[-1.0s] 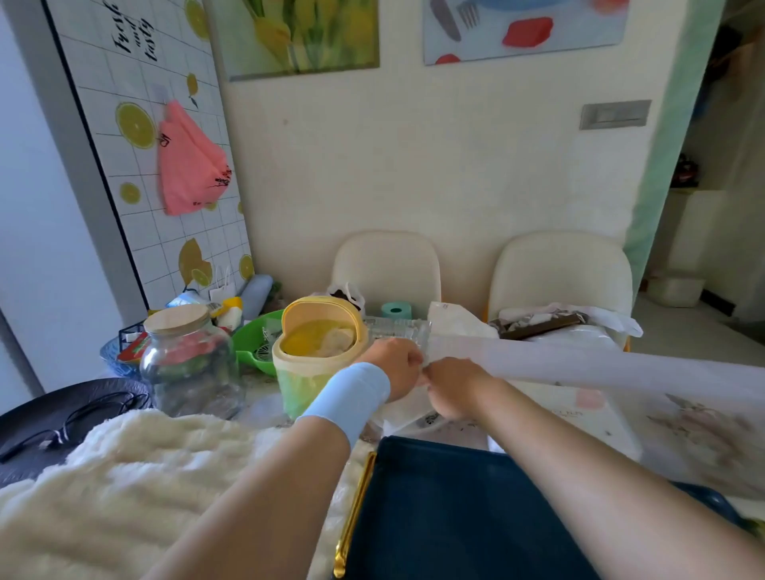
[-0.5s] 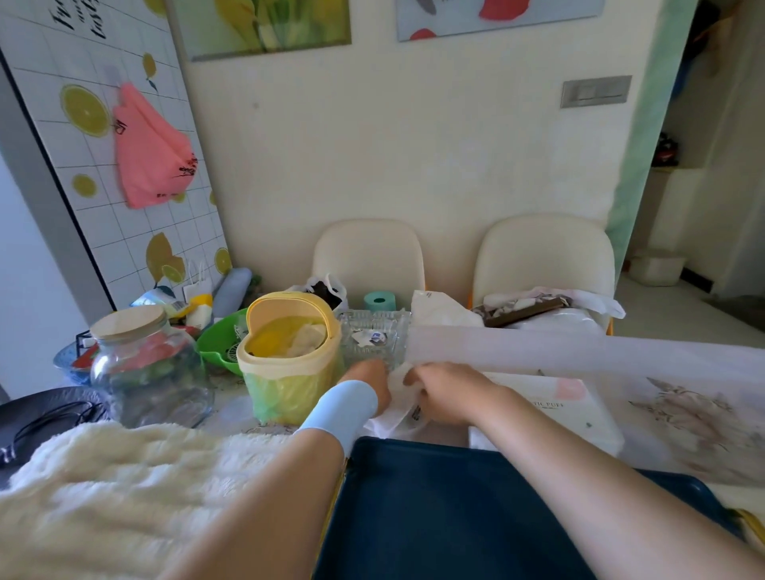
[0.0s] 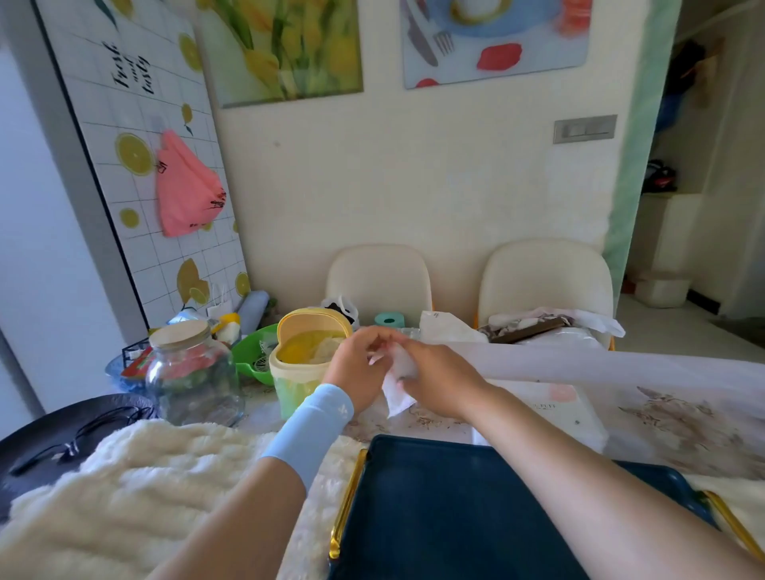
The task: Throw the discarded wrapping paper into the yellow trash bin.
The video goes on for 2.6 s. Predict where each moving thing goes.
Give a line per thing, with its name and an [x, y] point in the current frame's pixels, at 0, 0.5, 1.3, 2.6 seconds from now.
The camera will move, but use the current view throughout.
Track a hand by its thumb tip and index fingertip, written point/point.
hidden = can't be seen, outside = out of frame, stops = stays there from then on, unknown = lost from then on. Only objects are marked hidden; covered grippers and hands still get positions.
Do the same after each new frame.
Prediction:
white wrapping paper: [398, 378] [322, 350] hidden hidden
left hand: [386, 358]/[405, 342] [285, 336]/[301, 331] [287, 360]/[293, 344] [301, 348]/[301, 314]
right hand: [397, 380]/[387, 333] [346, 339]/[332, 327] [304, 350]/[318, 366] [305, 346]/[310, 313]

